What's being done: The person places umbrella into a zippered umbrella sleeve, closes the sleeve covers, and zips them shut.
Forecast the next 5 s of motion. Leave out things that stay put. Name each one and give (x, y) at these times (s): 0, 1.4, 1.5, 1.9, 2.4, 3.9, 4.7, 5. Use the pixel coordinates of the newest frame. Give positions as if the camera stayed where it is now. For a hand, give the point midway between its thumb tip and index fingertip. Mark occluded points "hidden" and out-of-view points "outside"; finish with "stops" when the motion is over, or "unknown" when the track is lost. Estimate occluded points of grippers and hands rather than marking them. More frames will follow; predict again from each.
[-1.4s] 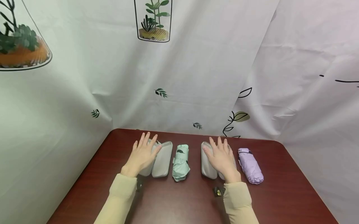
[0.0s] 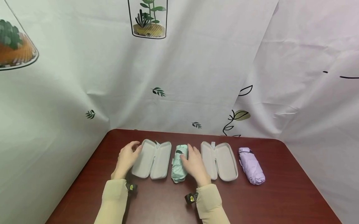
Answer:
mint green folded umbrella: (179, 164) (180, 163) (180, 163) (184, 158) (173, 159) (166, 160) stops
left hand: (136, 146) (136, 153) (136, 153) (136, 153) (136, 153) (137, 153) stops
right hand: (183, 151) (177, 157) (178, 156) (182, 151) (171, 151) (162, 153) (160, 153) (168, 148)

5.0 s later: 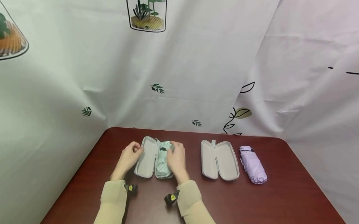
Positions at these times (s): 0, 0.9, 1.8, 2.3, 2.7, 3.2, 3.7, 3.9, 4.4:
mint green zippered umbrella case: (155, 158) (156, 158) (159, 158) (163, 157) (165, 159) stops
left hand: (138, 150) (139, 146) (149, 144) (158, 147) (164, 151) (165, 154) (167, 155) (166, 155) (162, 153)
right hand: (167, 147) (171, 155) (171, 156) (171, 156) (172, 155) (172, 155) (173, 155) (173, 154) (166, 153)

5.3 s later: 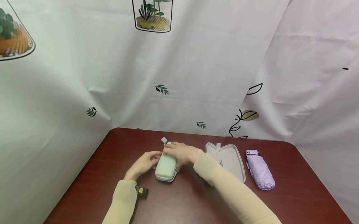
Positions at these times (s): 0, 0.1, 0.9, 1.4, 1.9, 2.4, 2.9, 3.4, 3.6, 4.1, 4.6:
left hand: (157, 158) (157, 159) (155, 163) (150, 168) (144, 169) (139, 170) (140, 170) (141, 168) (141, 167) (142, 165) (141, 172)
right hand: (167, 165) (167, 166) (166, 166) (165, 167) (163, 166) (160, 164) (160, 162) (162, 162) stops

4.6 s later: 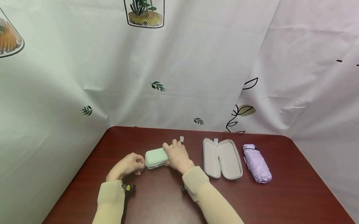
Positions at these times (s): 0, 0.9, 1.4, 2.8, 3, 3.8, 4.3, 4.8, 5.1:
left hand: (139, 170) (142, 160) (142, 158) (152, 169) (150, 166) (147, 162) (148, 162) (145, 162) (140, 163)

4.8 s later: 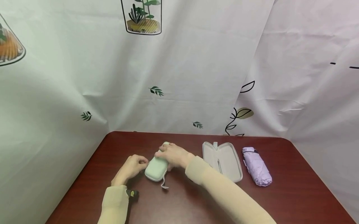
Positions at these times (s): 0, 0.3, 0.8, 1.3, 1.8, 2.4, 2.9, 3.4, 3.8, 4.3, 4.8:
left hand: (144, 167) (139, 168) (136, 169) (136, 169) (138, 170) (142, 166) (150, 157) (152, 154) (152, 153) (152, 152) (146, 151)
right hand: (160, 166) (159, 165) (158, 166) (156, 164) (156, 162) (156, 160) (162, 159) (162, 161) (161, 161) (161, 163) (167, 157)

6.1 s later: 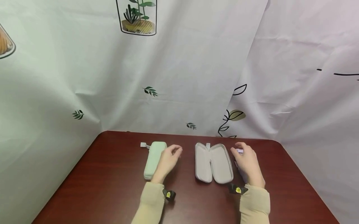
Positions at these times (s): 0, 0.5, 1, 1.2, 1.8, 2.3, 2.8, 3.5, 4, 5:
lavender folded umbrella: (245, 166) (246, 167) (246, 167) (245, 167) (246, 167) (244, 163) (229, 161) (221, 164) stops
left hand: (179, 150) (193, 158) (195, 161) (194, 162) (193, 161) (193, 162) (194, 162) (193, 161) stops
right hand: (234, 147) (245, 158) (244, 160) (245, 161) (246, 161) (243, 155) (226, 153) (218, 156) (218, 157) (233, 158)

